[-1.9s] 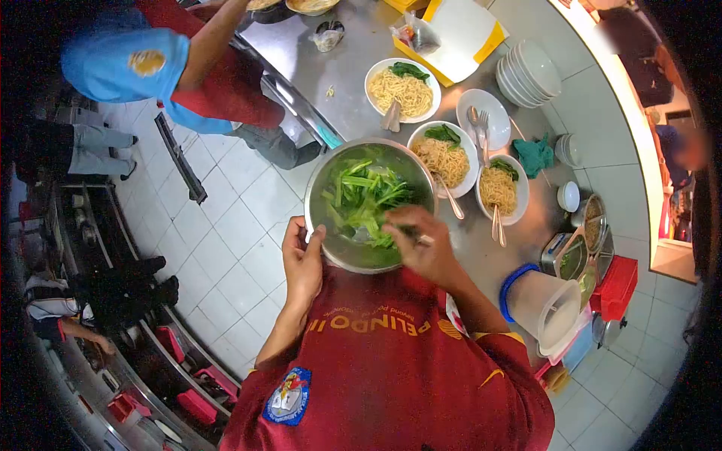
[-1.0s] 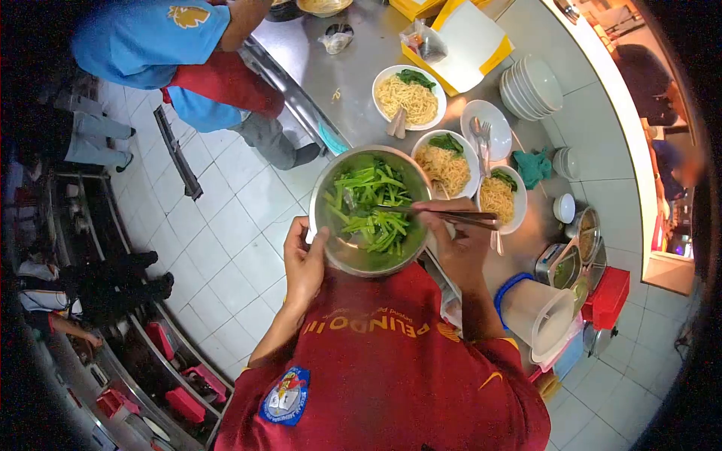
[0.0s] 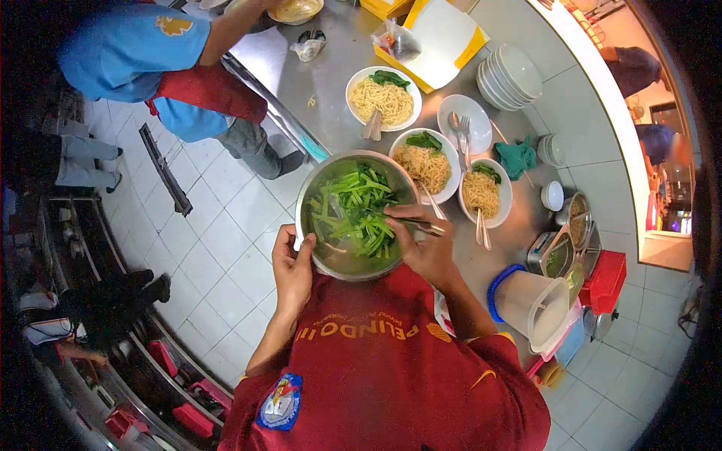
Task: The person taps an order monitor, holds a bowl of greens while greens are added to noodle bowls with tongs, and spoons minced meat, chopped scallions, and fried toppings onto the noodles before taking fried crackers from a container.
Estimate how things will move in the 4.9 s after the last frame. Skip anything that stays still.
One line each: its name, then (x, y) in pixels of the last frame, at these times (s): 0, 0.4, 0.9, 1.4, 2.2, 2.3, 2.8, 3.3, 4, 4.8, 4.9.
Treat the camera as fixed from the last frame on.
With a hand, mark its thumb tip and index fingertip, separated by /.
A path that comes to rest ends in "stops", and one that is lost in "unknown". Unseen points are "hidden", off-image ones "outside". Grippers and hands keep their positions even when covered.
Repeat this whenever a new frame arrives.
steel bowl of greens: (358, 215) (356, 213) (358, 213) (355, 214) (359, 217) (361, 216) (366, 214) (372, 221) (342, 124) outside outside
metal tongs: (415, 224) (495, 216) (480, 218) (555, 199) (519, 183) (526, 185) (537, 196) (381, 211) (351, 94) outside outside
left hand: (311, 235)/(310, 235) (307, 232)/(306, 233) (309, 232)/(306, 233) (303, 231)/(300, 234) (304, 233)/(302, 235) (305, 232)/(303, 234) (310, 231)/(304, 233) (314, 234)/(311, 236) (273, 147)/(269, 147) outside outside
right hand: (392, 224)/(394, 213) (489, 220)/(502, 210) (469, 219)/(474, 215) (550, 199)/(555, 195) (512, 181)/(516, 180) (519, 183)/(523, 182) (521, 192)/(534, 188) (352, 245)/(370, 205) (469, 216)/(473, 210) (481, 210)/(480, 212) (465, 203)/(466, 206)

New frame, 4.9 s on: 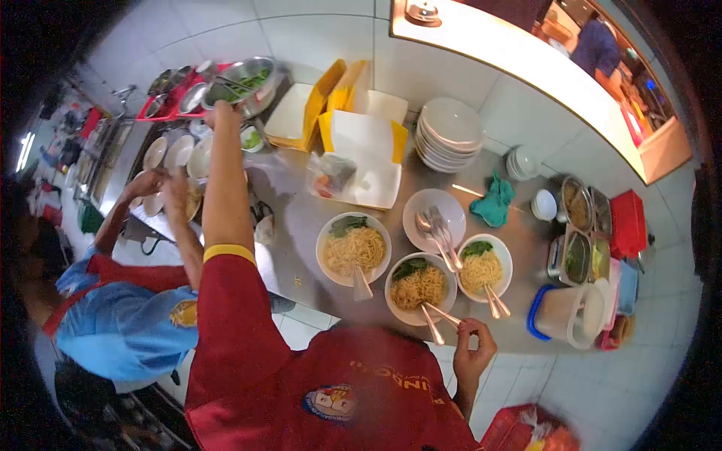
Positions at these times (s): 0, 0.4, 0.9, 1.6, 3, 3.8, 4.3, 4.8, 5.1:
white noodle bowl: (482, 267) (482, 267) (482, 267) (482, 267) (497, 275) (348, 172) (362, 177) (362, 174) (366, 171)
fork and spoon pair: (495, 301) (495, 301) (495, 301) (495, 301) (500, 326) (370, 210) (396, 189) (372, 191) hidden
fork and spoon pair: (439, 320) (432, 314) (416, 308) (431, 314) (437, 322) stops
portion of noodles with greens: (479, 267) (479, 267) (479, 267) (479, 267) (493, 274) (351, 177) (366, 185) (371, 179) (378, 183)
left hand: (221, 98)/(222, 99) (234, 162)/(244, 158) (284, 300)/(287, 310) (305, 329)/(308, 332) (452, 286)/(455, 273) (316, 169)/(320, 162) (337, 165)/(334, 155) (346, 165)/(345, 150) (351, 169)/(352, 148)
right hand: (465, 323)/(466, 323) (429, 319)/(432, 316) (402, 299)/(404, 294) (412, 307)/(414, 301) (515, 301)/(514, 290) (364, 206)/(367, 218) (399, 194)/(408, 188) (382, 211)/(389, 210) (381, 217)/(386, 218)

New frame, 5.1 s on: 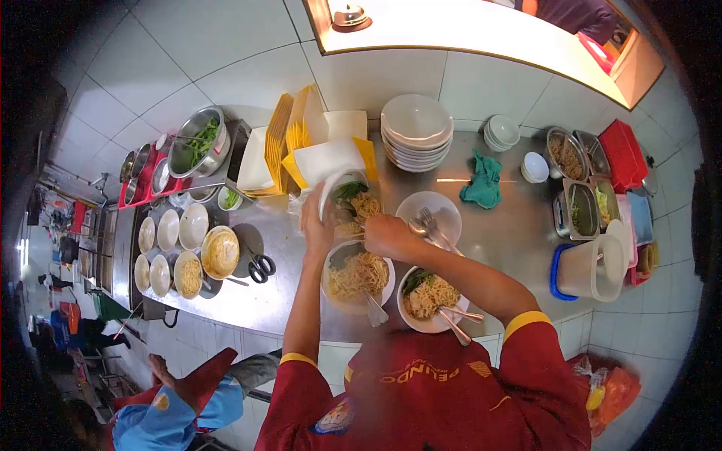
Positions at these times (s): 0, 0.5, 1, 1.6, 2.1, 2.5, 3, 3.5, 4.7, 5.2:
white noodle bowl: (344, 198) (339, 193) (337, 187) (293, 202) (446, 259) (511, 272) (494, 256) stops
white noodle bowl: (358, 277) (358, 277) (358, 277) (358, 277) (358, 277) (358, 277) (358, 277) (358, 277) (358, 277) (411, 271)
fork and spoon pair: hidden hidden hidden (389, 220) (454, 269) (516, 291) (494, 265) stops
left hand: (329, 203)/(322, 182) (329, 215)/(336, 188) (328, 211)/(333, 186) (270, 221)/(254, 207) (409, 249)/(409, 238) (495, 251)/(486, 238) (318, 301)/(330, 295) (409, 351)/(401, 325) unknown
right hand: (373, 241)/(378, 239) (363, 235)/(369, 236) (364, 228)/(371, 232) (408, 242)/(413, 249) (499, 274)/(500, 285) (529, 287)/(524, 277) (534, 250)/(536, 245) (402, 319)/(365, 323) unknown

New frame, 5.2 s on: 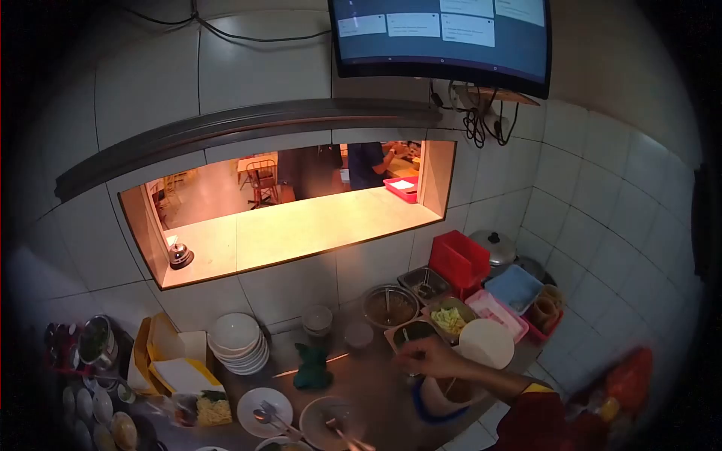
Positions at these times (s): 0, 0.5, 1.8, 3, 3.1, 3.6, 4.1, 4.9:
white noodle bowl: (256, 445) (298, 432) (363, 381) (370, 328) (368, 328) (360, 342) (366, 332) (370, 336)
metal serving spoon: (388, 304) hidden hidden (378, 295) (380, 289) (390, 323) (375, 317) (372, 329)

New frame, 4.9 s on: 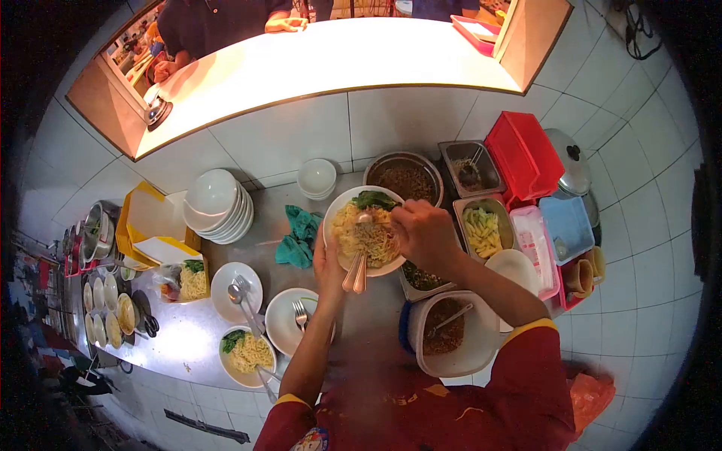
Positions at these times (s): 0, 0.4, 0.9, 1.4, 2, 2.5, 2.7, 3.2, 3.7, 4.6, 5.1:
white noodle bowl: (368, 231) (356, 238) (358, 237) (364, 235) (352, 284) (362, 287) (371, 287) (359, 297) (360, 337) (372, 363) (368, 339)
metal serving spoon: (373, 222) (405, 183) (416, 186) (403, 187) (416, 183) stops
metal scallion spoon: (417, 245) (417, 245) (417, 245) (417, 245) (421, 248) (426, 252) (396, 278) (436, 248) (433, 267) stops
metal fried-topping spoon: (450, 319) (450, 319) (450, 319) (450, 319) (450, 319) (450, 319) (450, 319) (450, 319) (434, 328) (448, 330) (456, 316)
left hand: (333, 235)/(329, 220) (322, 245)/(319, 231) (323, 246)/(319, 231) (329, 241)/(324, 224) (317, 292)/(314, 274) (326, 298)/(320, 280) (333, 297)/(328, 277) (322, 312)/(315, 291) (324, 349)/(316, 329) (341, 377)/(334, 359) (340, 354)/(338, 340)
right hand: (399, 229)/(401, 225) (421, 192)/(423, 187) (428, 191)/(432, 189) (419, 194)/(420, 198) (434, 259)/(437, 256) (443, 260)/(440, 256) (421, 286)/(418, 280) (449, 247)/(450, 244) (448, 327)/(446, 321) (433, 335)/(438, 321) (408, 366)/(413, 357)

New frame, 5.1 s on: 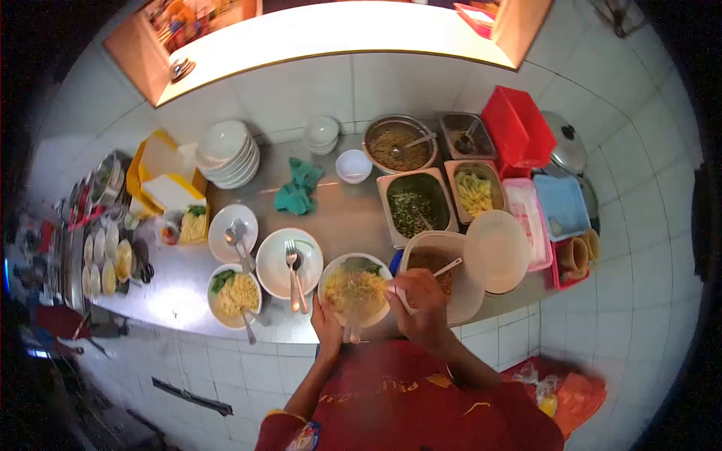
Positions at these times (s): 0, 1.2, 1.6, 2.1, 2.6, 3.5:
left hand: (325, 299)/(325, 287) (299, 334)/(297, 334) (237, 310)/(240, 300) (199, 328)/(197, 326) (176, 288)/(175, 289) (211, 299)/(217, 294)
right hand: (387, 295)/(394, 285) (388, 318)/(392, 327) (356, 312)/(363, 317) (319, 231)/(324, 229) (301, 243)/(317, 262) (378, 314)/(382, 301)

